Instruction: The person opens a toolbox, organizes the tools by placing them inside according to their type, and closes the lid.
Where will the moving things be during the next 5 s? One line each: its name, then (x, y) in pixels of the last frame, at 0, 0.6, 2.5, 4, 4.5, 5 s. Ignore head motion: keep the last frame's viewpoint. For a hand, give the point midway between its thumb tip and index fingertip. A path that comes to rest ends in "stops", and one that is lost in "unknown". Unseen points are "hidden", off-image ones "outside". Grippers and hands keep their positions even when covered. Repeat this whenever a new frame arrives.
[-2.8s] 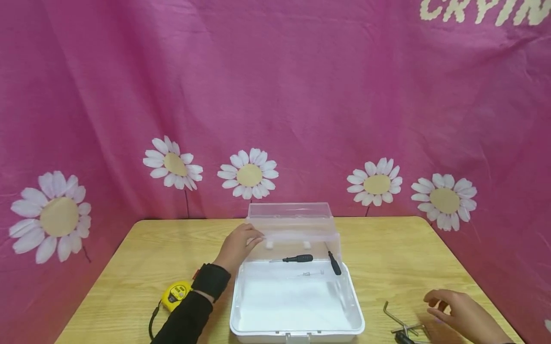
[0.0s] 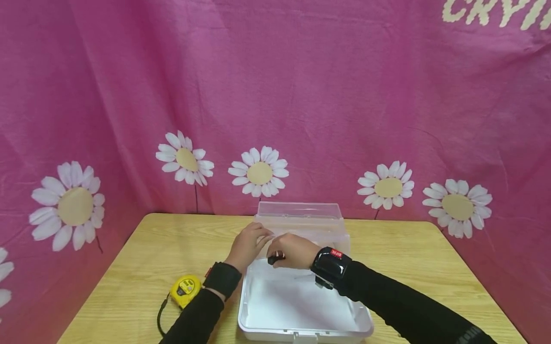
large black-handled screwdriver: (277, 258) (275, 267) (293, 267) stops
small flat silver wrench: hidden hidden hidden (439, 304) (374, 217) (329, 200)

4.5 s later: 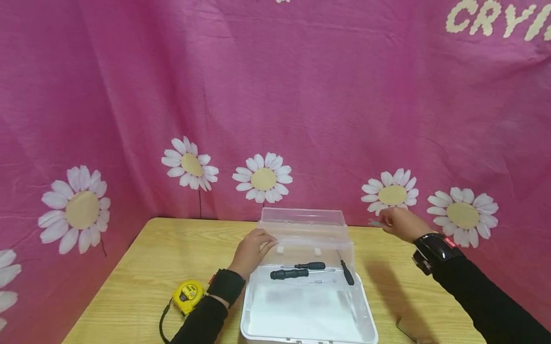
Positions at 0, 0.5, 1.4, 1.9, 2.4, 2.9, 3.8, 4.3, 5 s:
small flat silver wrench: (378, 224) (333, 206) (301, 223) (301, 222) (299, 223) hidden hidden hidden hidden
right hand: (381, 225) (336, 206) (307, 218) (306, 218) (305, 220) (309, 220) (394, 285) (404, 330) (402, 326)

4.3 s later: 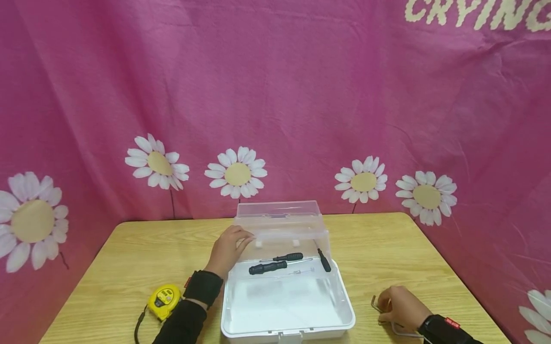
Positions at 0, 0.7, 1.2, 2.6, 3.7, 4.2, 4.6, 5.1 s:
bronze hex key: (379, 310) (378, 307) (373, 279) (292, 215) (293, 231) (299, 231) stops
right hand: (377, 310) (376, 305) (372, 279) (297, 214) (296, 230) (300, 221) (329, 229) (369, 288)

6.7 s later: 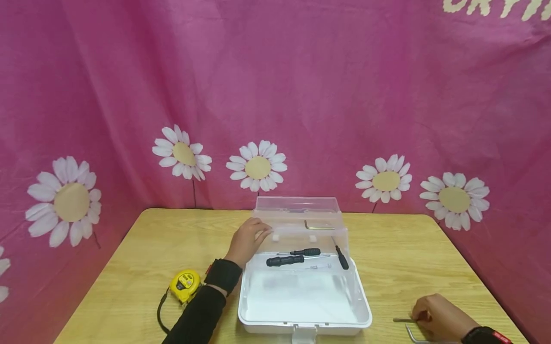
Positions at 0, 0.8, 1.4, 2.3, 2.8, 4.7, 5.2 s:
bronze hex key: (411, 320) (397, 240) (341, 213) (321, 219) stops
right hand: (413, 314) (398, 241) (344, 213) (327, 217) (328, 218) (407, 324) unknown

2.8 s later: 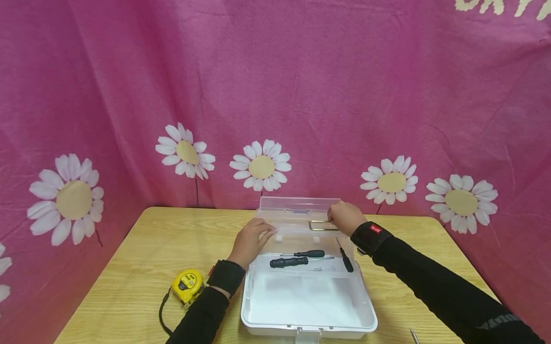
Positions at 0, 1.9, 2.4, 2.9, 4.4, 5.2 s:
long silver hex key: (415, 337) hidden hidden (420, 340) (344, 207) (320, 212)
right hand: (332, 219) (412, 329) unknown

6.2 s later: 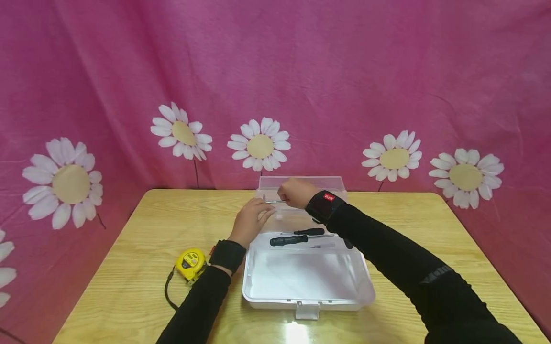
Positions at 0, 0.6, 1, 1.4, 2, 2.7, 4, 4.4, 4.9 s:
long silver hex key: (279, 202) (278, 204) (278, 204) (282, 206) (289, 206) stops
left hand: (278, 210) (280, 211) (304, 266) (299, 299) (294, 297) (274, 262) (212, 261) (210, 262) (209, 265)
right hand: (290, 200) (285, 203) (287, 203) (290, 205) (305, 198) (356, 259) (354, 302) stops

